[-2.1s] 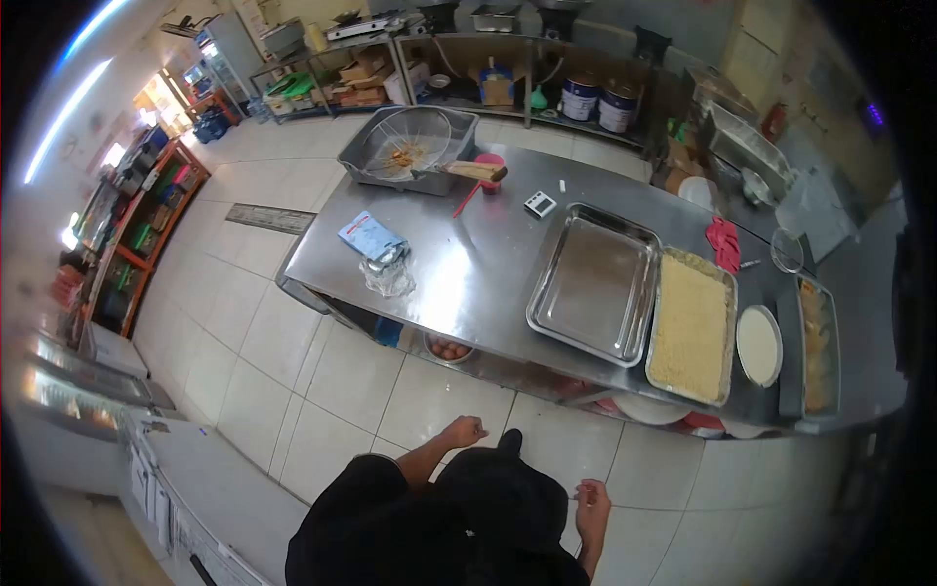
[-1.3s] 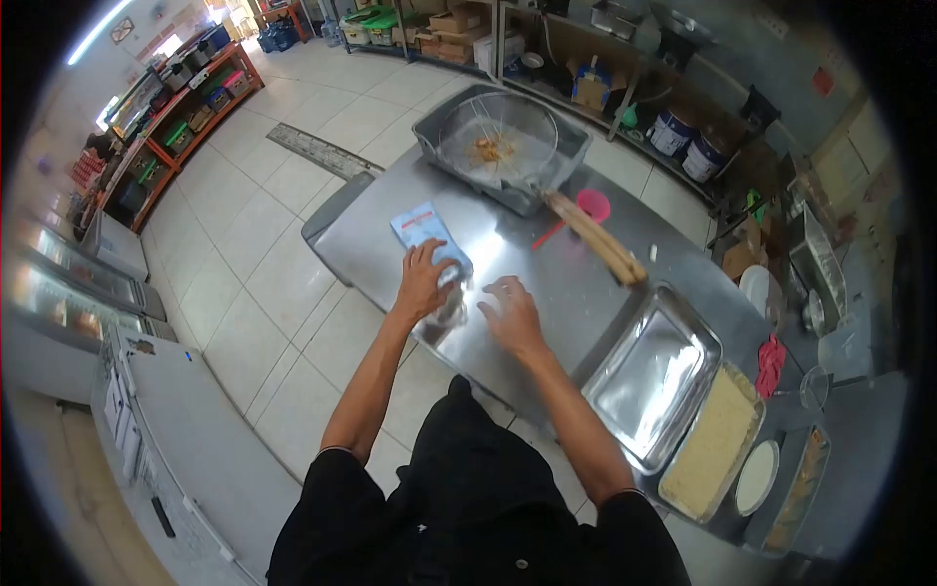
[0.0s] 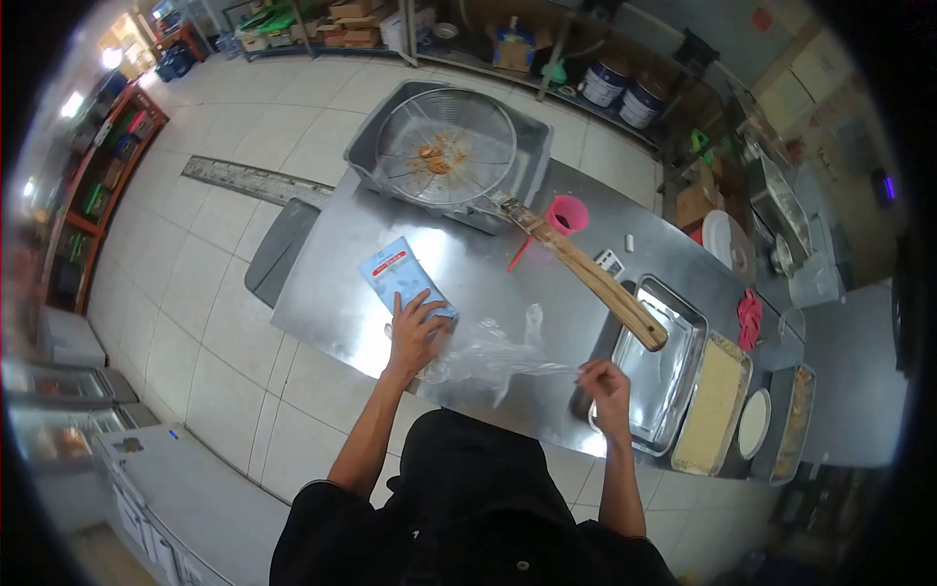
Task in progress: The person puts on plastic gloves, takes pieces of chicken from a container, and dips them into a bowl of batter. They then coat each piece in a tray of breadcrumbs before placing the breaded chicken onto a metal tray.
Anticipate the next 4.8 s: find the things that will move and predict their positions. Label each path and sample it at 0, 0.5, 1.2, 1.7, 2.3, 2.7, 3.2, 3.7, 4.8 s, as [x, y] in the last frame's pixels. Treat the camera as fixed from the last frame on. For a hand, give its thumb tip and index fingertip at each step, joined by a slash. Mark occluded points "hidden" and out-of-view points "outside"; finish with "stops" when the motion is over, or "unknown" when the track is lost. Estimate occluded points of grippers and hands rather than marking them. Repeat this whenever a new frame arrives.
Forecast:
clear plastic glove: [505, 360] [558, 357] [550, 366] [498, 361] [542, 391] [532, 405] [518, 422] [560, 513] [600, 525]
left hand: [442, 327]/[447, 320] [516, 372]/[541, 340] [538, 375]/[541, 376] [489, 363]/[492, 372] [543, 399]/[535, 378] [522, 389]/[522, 387] [518, 405]/[517, 401] [531, 542]/[531, 537] [556, 541]/[573, 541]
right hand: [574, 376]/[579, 379] [582, 383]/[588, 386] [576, 381]/[583, 374] [509, 406]/[528, 380] [546, 385]/[553, 373] [546, 396]/[557, 390] [530, 427]/[528, 418] [560, 533]/[589, 504] [635, 549]/[639, 499]

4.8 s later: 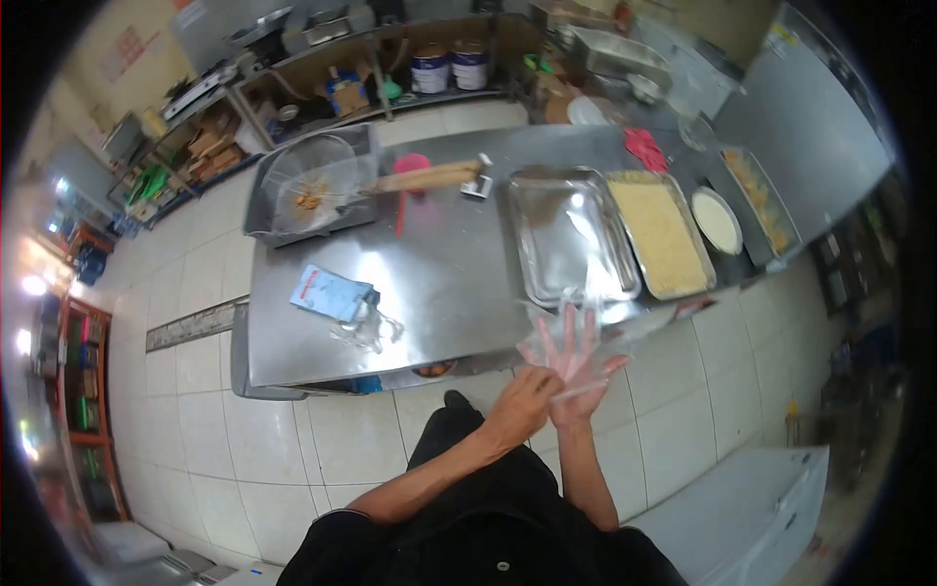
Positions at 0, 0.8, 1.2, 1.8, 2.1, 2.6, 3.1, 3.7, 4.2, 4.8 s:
blue glove packet: [332, 294] [327, 292] [325, 289] [330, 290] [338, 296] [335, 304] [348, 306] [319, 299] stops
clear plastic glove: hidden hidden hidden hidden hidden hidden hidden [410, 283] [447, 313] [464, 368]
left hand: [546, 398]/[558, 384] [357, 314]/[351, 298] [345, 306]/[347, 295] [340, 297]/[334, 298] [347, 301]/[340, 304] [354, 306]/[347, 304] [347, 314]/[343, 299] [345, 313]/[336, 295] [413, 294]/[425, 296] [466, 349]/[470, 358]
right hand: [632, 354]/[589, 305] [437, 287]/[439, 281] [428, 303]/[429, 302] [422, 306]/[421, 307] [372, 303]/[372, 296] [357, 305]/[353, 300] [355, 310]/[351, 306] [467, 223]/[464, 244] [497, 248]/[489, 257] [498, 347]/[511, 320]

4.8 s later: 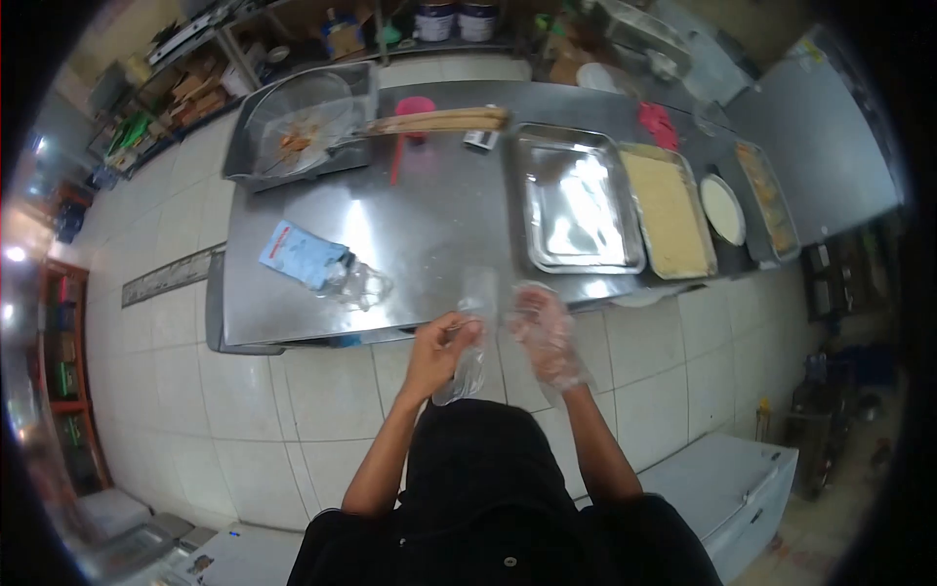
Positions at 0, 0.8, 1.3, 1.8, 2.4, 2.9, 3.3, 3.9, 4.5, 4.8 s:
clear plastic glove: [468, 340] [620, 528] [610, 562] [595, 561] [616, 581] [622, 539] [627, 450] [648, 312] [680, 278] hidden
left hand: [473, 319]/[475, 328] [595, 517]/[590, 513] [610, 552]/[607, 547] [578, 565]/[568, 573] outside/[604, 564] [580, 542]/[620, 512] [625, 468]/[635, 438] [635, 318]/[653, 305] [695, 306]/[698, 263] [752, 252]/[734, 219]
right hand: [508, 319]/[523, 289] [643, 528]/[651, 501] [629, 564]/[637, 548] [632, 544]/[632, 542] outside outside/[618, 583] [625, 485]/[631, 480] [651, 361]/[658, 352] [674, 336]/[674, 315] [746, 327]/[745, 314]

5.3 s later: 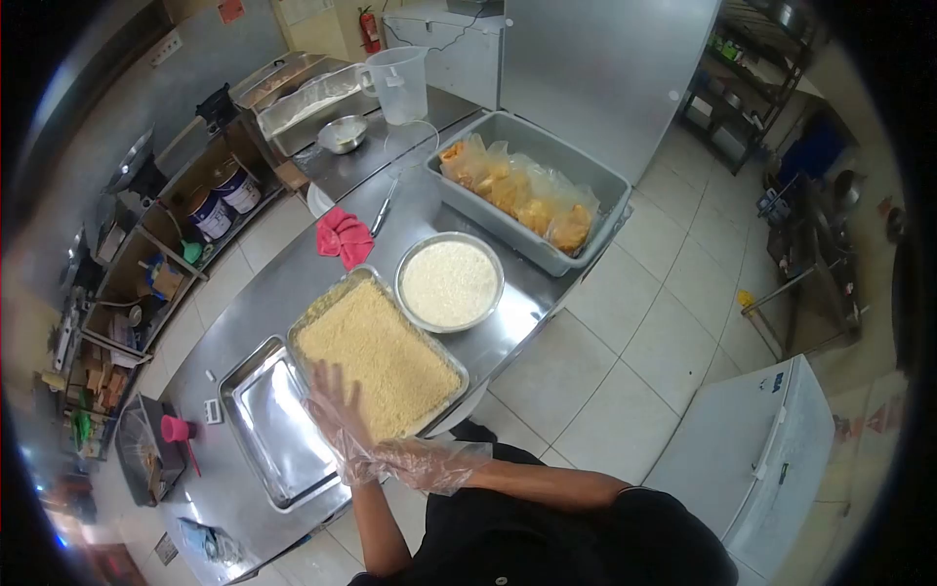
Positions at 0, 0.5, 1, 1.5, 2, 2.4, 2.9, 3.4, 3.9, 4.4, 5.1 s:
chicken piece: [570, 229] [571, 227] [572, 215] [532, 237] [473, 303] [462, 322] [434, 336] [331, 430] [427, 264] [445, 282] [417, 237]
left hand: [302, 395]/[312, 361] [349, 448]/[343, 451] [339, 440]/[337, 439] [484, 284]/[474, 258] [487, 311]/[480, 303] [447, 318]/[446, 317] [417, 355]/[405, 344] [284, 463]/[259, 441] [343, 376]/[340, 373] [371, 389]/[356, 383] [373, 365]/[359, 355]
right hand: [393, 470]/[372, 455] [584, 208]/[588, 202] [585, 210]/[591, 203] [548, 218]/[542, 204] [479, 277]/[482, 270] [479, 286]/[479, 275] [443, 287]/[441, 296] [315, 385]/[334, 299] [430, 265]/[428, 255] [438, 283]/[442, 273] [433, 211]/[429, 201]

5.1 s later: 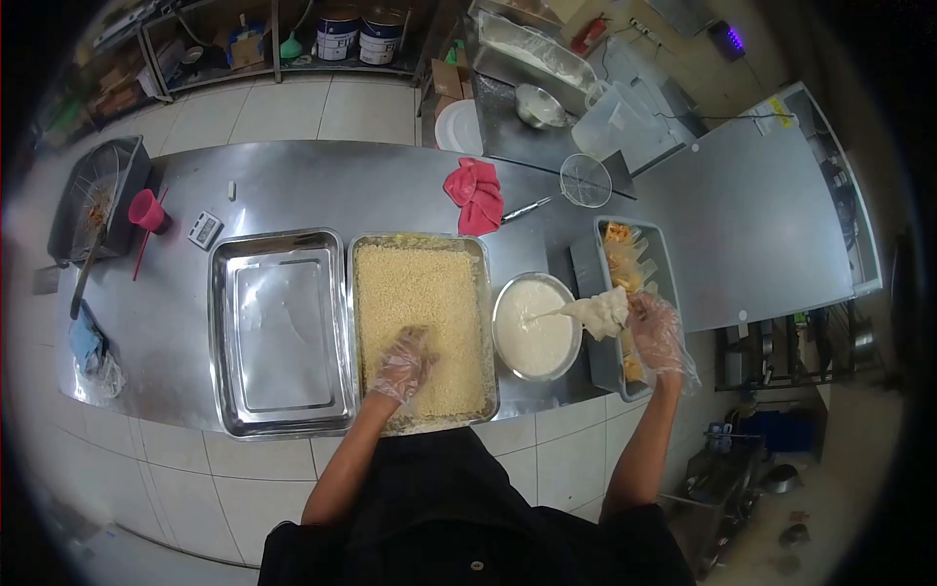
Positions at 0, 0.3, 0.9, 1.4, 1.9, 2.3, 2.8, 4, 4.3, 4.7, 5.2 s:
chicken piece: [597, 312] [574, 315] [551, 324] [555, 320] [636, 313] [585, 322] [566, 332] [421, 333] [421, 333] hidden hidden
left hand: [436, 351]/[424, 325] [430, 349]/[415, 327] [422, 349]/[410, 329] [422, 349]/[413, 331] [439, 362]/[426, 348] [438, 370]/[424, 355] [435, 383]/[418, 373] [418, 403]/[379, 350] [417, 385]/[399, 353] [382, 331]/[386, 297] [405, 359]/[389, 316]
right hand: [627, 311]/[629, 298] [600, 315]/[598, 303] [566, 317]/[565, 314] [583, 313]/[584, 307] [673, 317]/[671, 304] [608, 322]/[609, 311] [599, 328]/[601, 319] [450, 383]/[469, 341] [438, 378]/[458, 343] [446, 331]/[446, 298] [439, 323]/[441, 318]

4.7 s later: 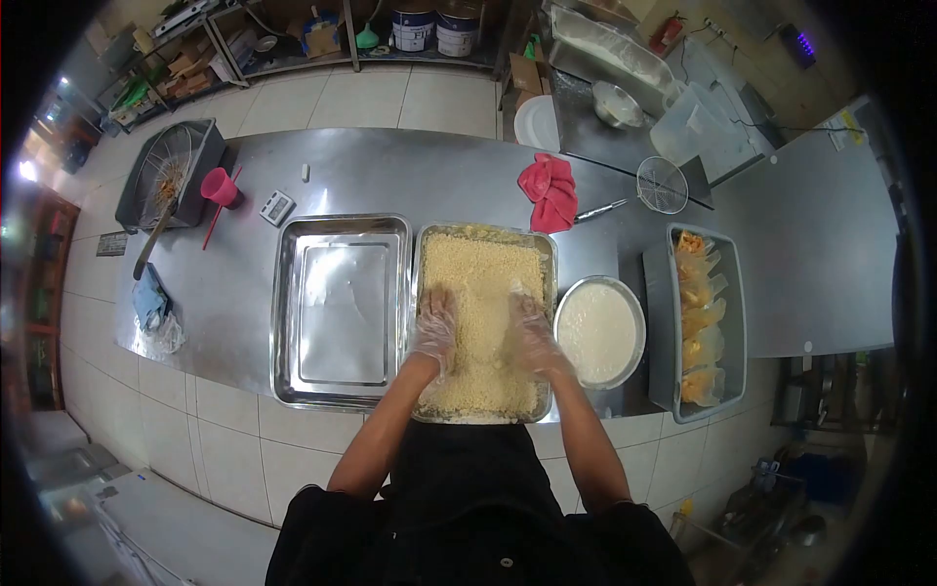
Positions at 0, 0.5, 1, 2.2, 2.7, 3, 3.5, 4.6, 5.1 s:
chicken piece: hidden hidden hidden [485, 328] hidden hidden hidden [367, 242] [431, 253]
left hand: [443, 320]/[451, 287] [459, 349]/[449, 305] [454, 354]/[439, 318] [478, 357]/[470, 314] [455, 362]/[427, 324] [447, 372]/[428, 338] [401, 372]/[382, 344] [392, 257]/[392, 229] [445, 313]/[426, 275]
right hand: [506, 326]/[510, 293] [497, 317]/[501, 312] [463, 290]/[470, 278] [497, 347]/[499, 311] [465, 293]/[474, 297] [467, 286]/[478, 278] [471, 312]/[486, 290] [599, 300]/[599, 302] [710, 384]/[713, 378]

